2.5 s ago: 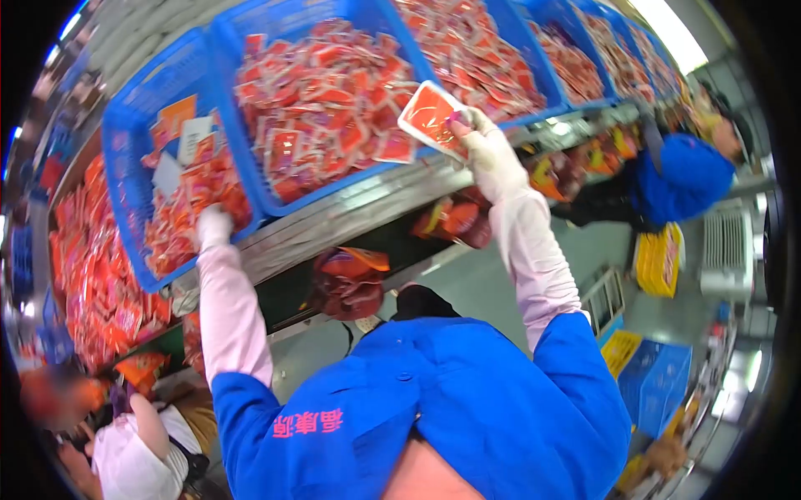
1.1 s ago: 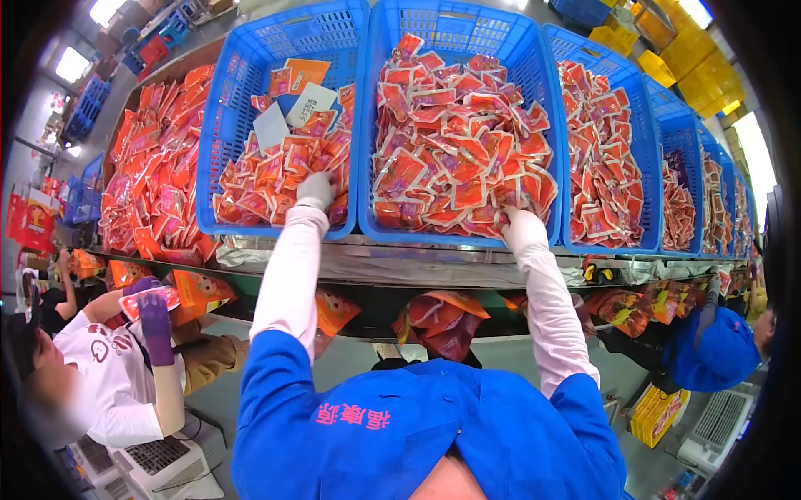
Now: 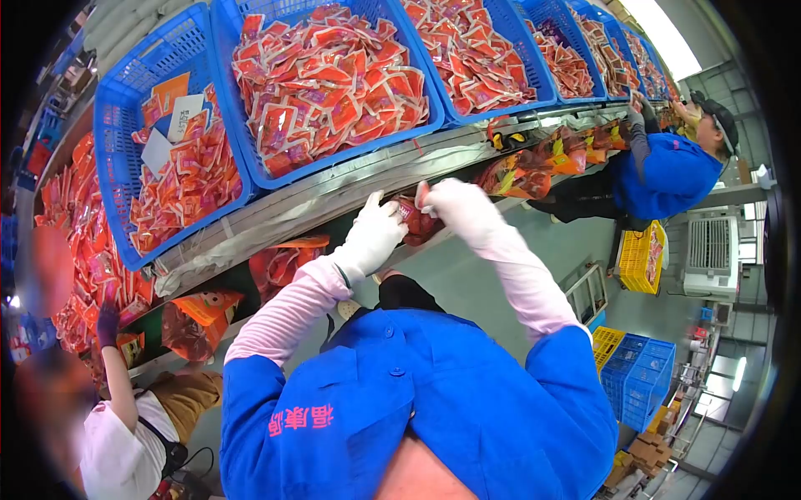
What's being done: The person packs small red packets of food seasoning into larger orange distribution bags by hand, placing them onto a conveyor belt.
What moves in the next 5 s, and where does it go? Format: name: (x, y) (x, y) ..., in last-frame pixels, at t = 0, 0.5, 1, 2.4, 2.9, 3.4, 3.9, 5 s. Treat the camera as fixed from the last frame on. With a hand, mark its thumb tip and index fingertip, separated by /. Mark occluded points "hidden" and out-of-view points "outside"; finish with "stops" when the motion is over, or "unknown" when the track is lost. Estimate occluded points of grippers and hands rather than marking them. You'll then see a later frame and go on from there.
white paper card: (156, 151) (156, 151) (156, 82) (175, 122) stops
red white-edged packet: hidden hidden hidden (267, 147) (361, 239) hidden hidden hidden
large orange bag: (414, 221) (368, 220) hidden (234, 284) (234, 284) (234, 284) hidden hidden
large orange bag: hidden hidden hidden (344, 240) (343, 251) (202, 311) (127, 276) (127, 276)
large orange bag: hidden hidden hidden hidden (434, 192) (316, 254) (184, 324) (184, 324)
left hand: (397, 237)/(397, 228) (211, 172)/(207, 165) (167, 91)/(162, 97) (197, 213)/(195, 201) (345, 265)/(340, 254) (223, 336)/(217, 321) (199, 197)/(201, 204) (209, 178)/(202, 179)
right hand: (437, 208)/(429, 205) (398, 223)/(400, 215) (369, 203)/(370, 201) (269, 142)/(268, 137) (370, 245)/(348, 225) (327, 275)/(326, 270) (304, 143)/(300, 133) (285, 162)/(281, 159)

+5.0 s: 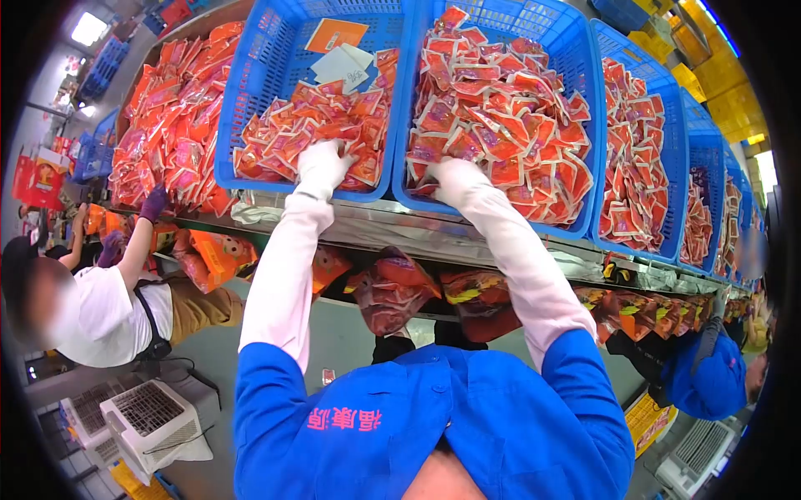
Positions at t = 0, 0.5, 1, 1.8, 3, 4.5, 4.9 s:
small orange-red packet: (347, 145) (379, 201) hidden hidden hidden hidden hidden
red white-edged packet: (427, 177) (400, 246) hidden hidden hidden hidden hidden
small orange-red packet: hidden hidden hidden hidden hidden (340, 178) (358, 162)
large orange bag: (482, 300) (482, 300) (405, 291) (371, 286) (371, 286) (371, 286) hidden
large orange bag: hidden hidden (524, 318) (524, 318) (409, 289) (314, 280) (314, 280)
left hand: (347, 154)/(339, 150) (366, 220)/(368, 207) (384, 336)/(383, 330) (329, 294)/(330, 277) (379, 319)/(379, 309) (346, 193)/(343, 182) (343, 174)/(339, 168)
right hand: (432, 189)/(428, 181) (421, 252)/(412, 234) (394, 319)/(391, 317) (456, 158)/(459, 144) (411, 291)/(409, 288) (454, 211)/(446, 198) (478, 169)/(480, 157)

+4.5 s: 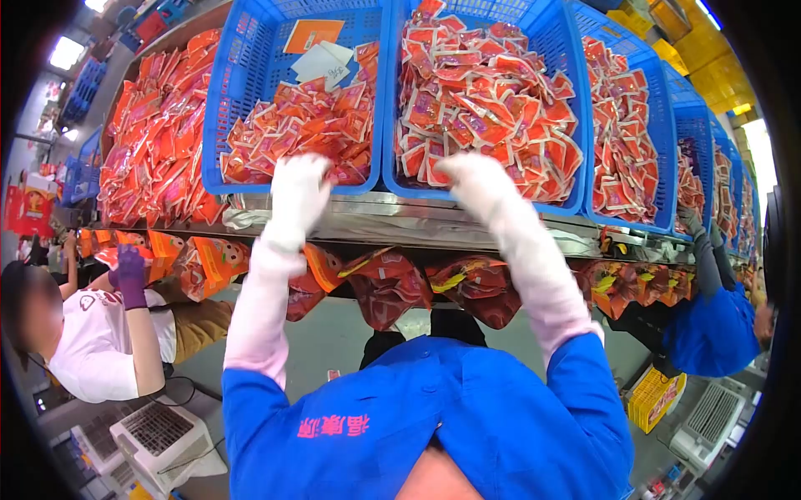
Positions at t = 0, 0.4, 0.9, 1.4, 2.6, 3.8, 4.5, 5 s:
small orange-red packet: (330, 172) (347, 155) hidden hidden hidden hidden hidden hidden
red white-edged packet: hidden hidden hidden hidden hidden hidden (417, 151) (399, 238)
large orange bag: (478, 287) (478, 287) (410, 282) (376, 285) (376, 285) hidden hidden hidden
large orange bag: hidden hidden (481, 294) (481, 294) (364, 285) (275, 270) hidden hidden
large orange bag: hidden hidden hidden hidden hidden (373, 296) (342, 277) (342, 277)
large orange bag: hidden hidden hidden hidden hidden (472, 275) (472, 275) (371, 287)
left hand: (337, 187)/(333, 176) (333, 167)/(329, 162) (387, 312)/(386, 307) (307, 173)/(302, 164) (350, 262)/(350, 252) (370, 267)/(365, 255) (347, 232)/(350, 220) (345, 314)/(348, 295)
right hand: (447, 196)/(438, 183) (468, 152)/(468, 141) (402, 294)/(406, 291) (432, 163)/(434, 156) (381, 271)/(376, 264) (378, 265)/(383, 262) (426, 158)/(421, 150) (395, 251)/(384, 222)

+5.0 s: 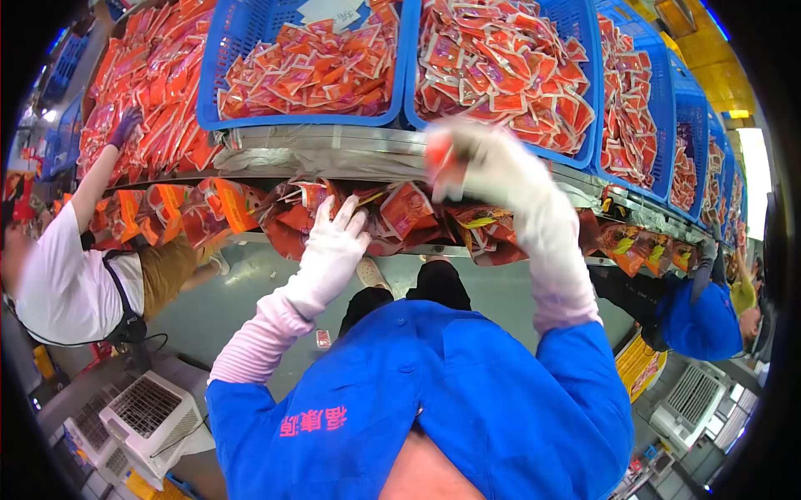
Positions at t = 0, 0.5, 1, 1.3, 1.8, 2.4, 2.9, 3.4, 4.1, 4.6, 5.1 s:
large orange bag: (398, 216) (373, 186) (353, 169) (353, 169) (353, 169) hidden hidden hidden hidden hidden hidden
large orange bag: hidden hidden (416, 209) (416, 209) (362, 204) (257, 198) (257, 198) (257, 198) hidden hidden hidden
large orange bag: hidden hidden hidden (431, 196) (431, 196) (431, 196) (356, 212) (352, 200) (312, 195) (312, 195) hidden
large orange bag: hidden hidden hidden hidden hidden hidden (471, 203) (471, 203) (406, 213) (381, 212) (362, 179)
left hand: (361, 252)/(365, 229) (338, 231)/(341, 223) (341, 93)/(330, 83) (329, 141)/(333, 128) (333, 253)/(332, 250) (326, 73)/(323, 70) (368, 247)/(343, 221) (368, 218)/(349, 211) (334, 81)/(336, 76) (382, 233)/(380, 220) (337, 86)/(331, 89)
right hand: (437, 169)/(423, 141) (361, 218)/(361, 218) (453, 54)/(447, 46) (467, 84)/(460, 78) (347, 228)/(352, 229) (449, 87)/(444, 81) (372, 219)/(374, 214) (429, 105)/(424, 100) (400, 237)/(399, 231) (415, 180)/(415, 179) (493, 136)/(471, 119)

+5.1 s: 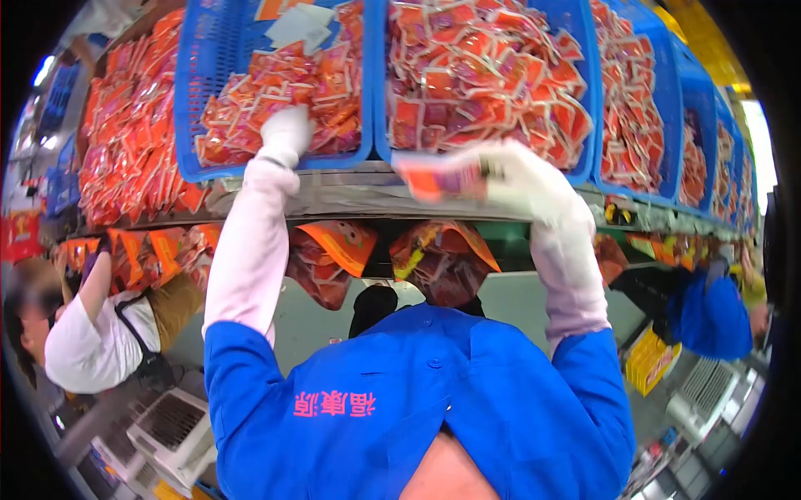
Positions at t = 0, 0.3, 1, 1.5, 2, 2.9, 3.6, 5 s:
red white-edged packet: hidden hidden hidden (459, 126) (472, 268) hidden hidden hidden
large orange bag: (442, 260) (411, 248) (353, 259) (342, 273) (342, 273) hidden hidden hidden
large orange bag: hidden (554, 265) (554, 265) (554, 265) (477, 270) hidden hidden hidden
left hand: (307, 123)/(303, 126) (296, 142)/(294, 138) (373, 267)/(372, 259) (323, 263)/(329, 251) (443, 291)/(452, 276) (458, 297)/(463, 276) (310, 130)/(300, 129) (372, 153)/(368, 144)
right hand: (461, 189)/(435, 170) (416, 278)/(413, 267) (378, 234)/(375, 227) (453, 134)/(461, 120) (485, 288)/(481, 278) (383, 272)/(380, 263) (442, 121)/(435, 105) (469, 119)/(461, 102)

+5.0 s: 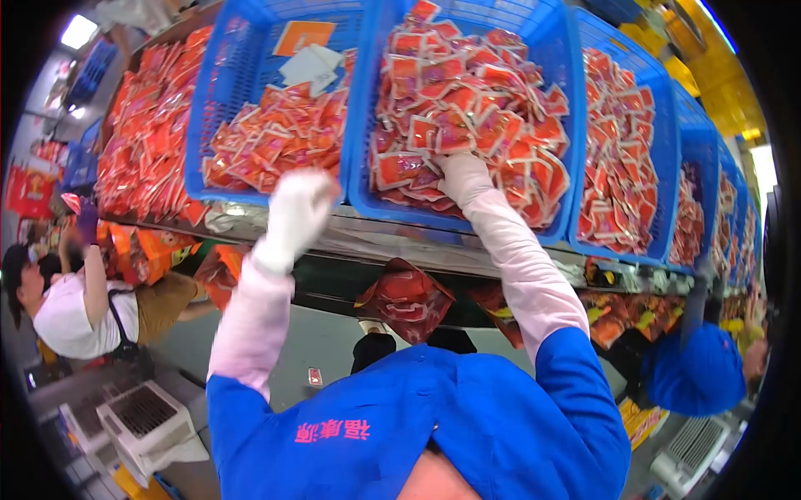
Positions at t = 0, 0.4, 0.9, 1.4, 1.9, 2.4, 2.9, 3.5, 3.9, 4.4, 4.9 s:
small orange-red packet: hidden (312, 157) (471, 335) hidden hidden hidden hidden hidden hidden hidden hidden
red white-edged packet: hidden (469, 165) (520, 292) hidden hidden hidden hidden hidden hidden hidden hidden
red white-edged packet: hidden hidden hidden hidden hidden (457, 165) (428, 297) hidden hidden hidden hidden
small orange-red packet: hidden hidden hidden hidden hidden hidden hidden hidden (310, 174) (360, 369) hidden
red white-edged packet: hidden hidden hidden hidden hidden hidden hidden hidden (440, 164) (482, 336) hidden
large orange bag: hidden (485, 314) (485, 314) (428, 298) (361, 302) (361, 302) (361, 302) hidden hidden hidden hidden
large orange bag: hidden hidden hidden (468, 308) (468, 308) (468, 308) (428, 310) (348, 310) stops
large orange bag: hidden hidden hidden hidden hidden hidden (467, 313) (467, 313) (467, 313) (467, 313) (398, 321)
left hand: (338, 203)/(337, 195) (310, 156)/(308, 153) (449, 329)/(457, 320) (385, 331)/(387, 327) (325, 164)/(320, 163) (344, 264)/(359, 248) (401, 336)/(405, 332) (321, 171)/(311, 162) (298, 171)/(295, 168) (407, 360)/(433, 332) (371, 335)/(370, 328)
right hand: (444, 176)/(438, 158) (475, 176)/(473, 169) (514, 317)/(520, 308) (403, 310)/(403, 306) (418, 152)/(419, 145) (456, 174)/(460, 155) (436, 325)/(439, 317) (432, 164)/(444, 156) (454, 183)/(444, 169) (494, 350)/(494, 338) (394, 316)/(390, 306)

